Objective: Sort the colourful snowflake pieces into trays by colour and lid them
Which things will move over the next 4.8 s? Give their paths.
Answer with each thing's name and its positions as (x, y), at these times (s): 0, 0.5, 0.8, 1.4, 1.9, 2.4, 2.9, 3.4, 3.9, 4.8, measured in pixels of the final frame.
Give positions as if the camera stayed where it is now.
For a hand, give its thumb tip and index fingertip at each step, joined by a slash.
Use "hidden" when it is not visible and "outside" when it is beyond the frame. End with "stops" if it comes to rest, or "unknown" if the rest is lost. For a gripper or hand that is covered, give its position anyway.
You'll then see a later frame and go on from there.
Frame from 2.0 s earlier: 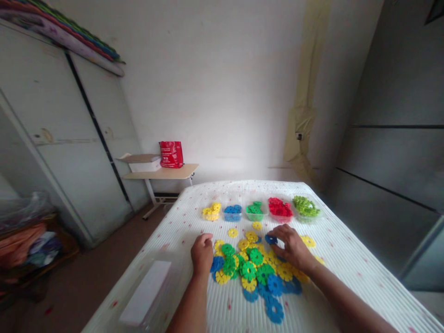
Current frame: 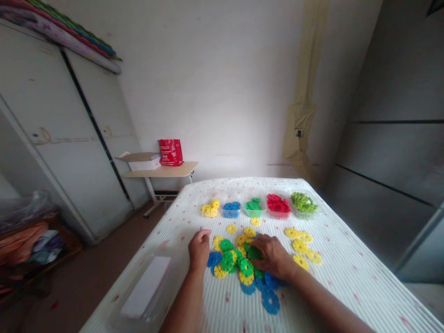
bunch of green snowflake pieces: (253, 253) (259, 262) (266, 267) (276, 253) (274, 258) (275, 256) (274, 251) (260, 216) hidden hidden
left hand: (206, 235)/(211, 233) (207, 235)/(211, 232) (207, 235)/(211, 233) (207, 235)/(211, 233) (207, 235)/(211, 232) (207, 235)/(211, 233) (207, 235)/(211, 232) (207, 235)/(212, 233) (207, 236)/(212, 233) (217, 247)/(221, 237)
right hand: (253, 263)/(251, 252) (258, 272)/(254, 258) (269, 277)/(261, 262) (280, 260)/(272, 249) (279, 266)/(270, 255) (277, 264)/(270, 253) (276, 259)/(270, 249) (257, 221)/(257, 214) (267, 226)/(265, 228) (287, 242)/(286, 245)

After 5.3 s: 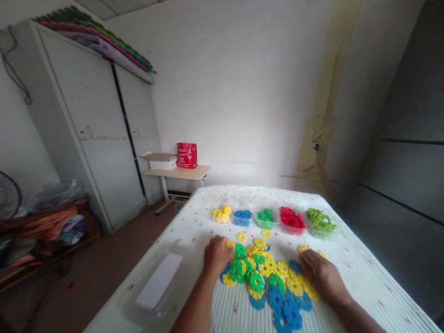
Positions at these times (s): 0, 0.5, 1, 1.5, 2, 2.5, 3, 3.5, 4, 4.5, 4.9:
yellow snowflake piece: (230, 245) (240, 235) (243, 236) (223, 203) hidden hidden hidden hidden hidden hidden hidden
yellow snowflake piece: (241, 237) (242, 236) (245, 237) (225, 204) hidden hidden hidden hidden hidden hidden hidden
blue snowflake piece: (295, 266) (295, 266) (295, 266) (295, 266) (295, 266) (295, 265) (283, 253) (275, 247) (269, 242) (265, 245) (270, 247)
left hand: (230, 248)/(229, 245) (241, 239)/(239, 235) (241, 241)/(241, 236) (225, 209)/(222, 202) (223, 234)/(224, 229) (219, 240)/(224, 237) stops
right hand: (301, 260)/(300, 264) (301, 259)/(300, 264) (301, 260)/(300, 264) (300, 260)/(301, 266) (305, 259)/(300, 258) (293, 267)/(289, 262) (281, 255)/(274, 250) (265, 251)/(260, 249) (267, 244)/(264, 236) (267, 249)/(263, 241) (273, 253)/(265, 242)

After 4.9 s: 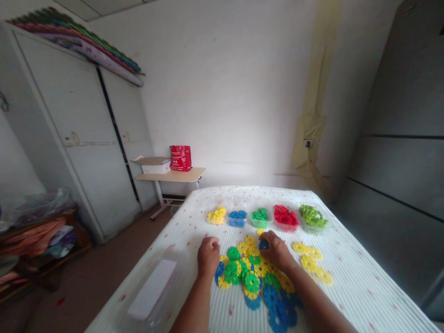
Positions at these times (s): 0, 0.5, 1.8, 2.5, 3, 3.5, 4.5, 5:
bunch of blue snowflake pieces: (220, 269) (220, 269) (216, 268) (217, 266) (232, 255) (255, 267) (259, 271) (272, 258)
left hand: (214, 242)/(218, 241) (214, 243)/(219, 242) (209, 278)/(223, 261) (211, 277)/(219, 266) (230, 266)/(234, 251) (252, 276)/(258, 258) (256, 278)/(264, 259) (227, 252)/(232, 248)
right hand: (267, 251)/(259, 241) (265, 244)/(256, 237) (291, 256)/(286, 254) (290, 260)/(285, 261) (289, 260)/(286, 263) (278, 262)/(274, 260) (265, 272)/(262, 266) (279, 257)/(275, 251)

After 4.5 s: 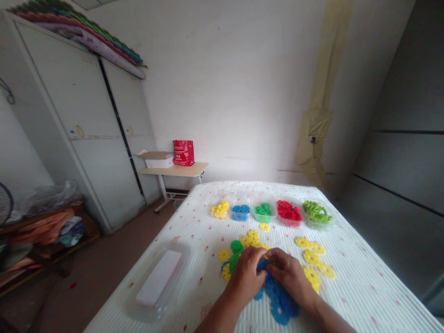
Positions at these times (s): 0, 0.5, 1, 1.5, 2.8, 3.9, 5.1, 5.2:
bunch of blue snowflake pieces: (263, 265) (276, 252) (279, 252) (279, 252) (278, 248) (275, 243) (272, 241) (269, 240)
left hand: (259, 271)/(267, 253) (231, 246)/(235, 241) (230, 249)/(235, 246) stops
right hand: (269, 265)/(265, 260) (282, 252)/(279, 246) (285, 254)/(279, 249) (286, 254)/(279, 245) (284, 254)/(280, 244) (278, 246)/(278, 244) (273, 245)/(274, 242) (270, 243)/(271, 239)

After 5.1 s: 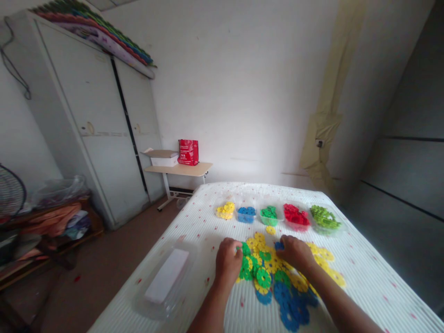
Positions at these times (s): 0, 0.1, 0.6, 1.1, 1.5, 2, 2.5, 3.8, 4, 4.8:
yellow snowflake piece: hidden hidden hidden (288, 263) (288, 263) (287, 262) (316, 259) hidden hidden hidden
left hand: (236, 250)/(242, 248) (236, 250)/(242, 247) (230, 248)/(235, 245) (233, 250)/(239, 247) (243, 255)/(246, 248) (250, 266)/(251, 252) (249, 263)/(251, 253) (248, 258)/(250, 251) (252, 254)/(256, 254) (269, 266)/(269, 271)
right hand: (281, 249)/(281, 245) (277, 247)/(278, 243) (251, 208)/(254, 200) (302, 247)/(299, 247) (310, 254)/(306, 254) (291, 267)/(282, 259) (309, 258)/(302, 246) (307, 271)/(296, 248) (297, 269)/(289, 243) (281, 272)/(278, 248)

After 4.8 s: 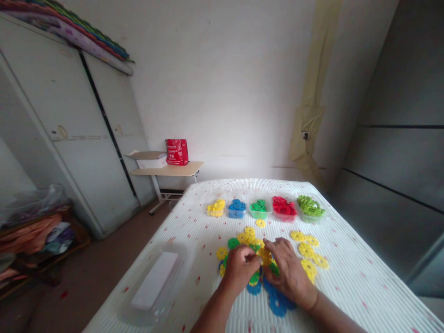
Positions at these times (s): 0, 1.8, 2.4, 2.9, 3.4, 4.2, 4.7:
right hand: (268, 263)/(264, 241) (275, 257)/(267, 245) (275, 258)/(266, 244) (284, 248)/(277, 241) (269, 275)/(261, 258) (299, 250)/(290, 246) (314, 251)/(307, 250)

